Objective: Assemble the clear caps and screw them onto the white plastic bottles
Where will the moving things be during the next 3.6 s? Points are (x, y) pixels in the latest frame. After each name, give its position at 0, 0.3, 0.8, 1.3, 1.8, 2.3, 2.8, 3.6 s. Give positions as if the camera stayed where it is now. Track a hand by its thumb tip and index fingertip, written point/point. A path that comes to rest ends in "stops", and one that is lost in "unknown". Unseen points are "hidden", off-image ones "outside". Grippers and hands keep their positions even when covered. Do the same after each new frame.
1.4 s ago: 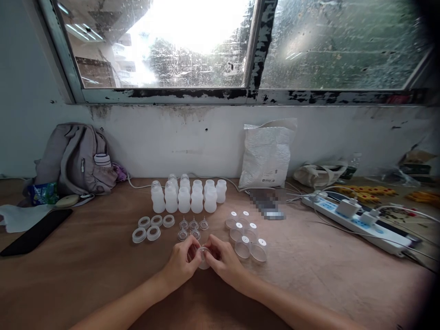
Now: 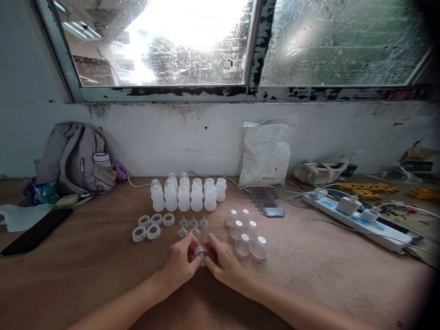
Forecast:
clear cap ring with nipple: (201, 255) (195, 254) (199, 248) (203, 245) (203, 247) (204, 251) (208, 246) (208, 236)
white plastic bottle: (184, 200) (184, 200) (184, 200) (184, 200) (185, 199) (185, 201) (189, 247) (190, 242)
left hand: (197, 255)/(197, 252) (193, 252)/(194, 249) (201, 245)/(197, 245) (200, 241)/(199, 246) (185, 192)/(184, 187) (183, 193)/(181, 194) (185, 243)/(186, 235) (194, 252)/(192, 234)
right hand: (208, 257)/(204, 252) (203, 255)/(198, 250) (206, 236)/(208, 245) (209, 229)/(214, 247) (210, 231)/(216, 246) (211, 234)/(217, 248) (216, 233)/(222, 246) (219, 229)/(222, 237)

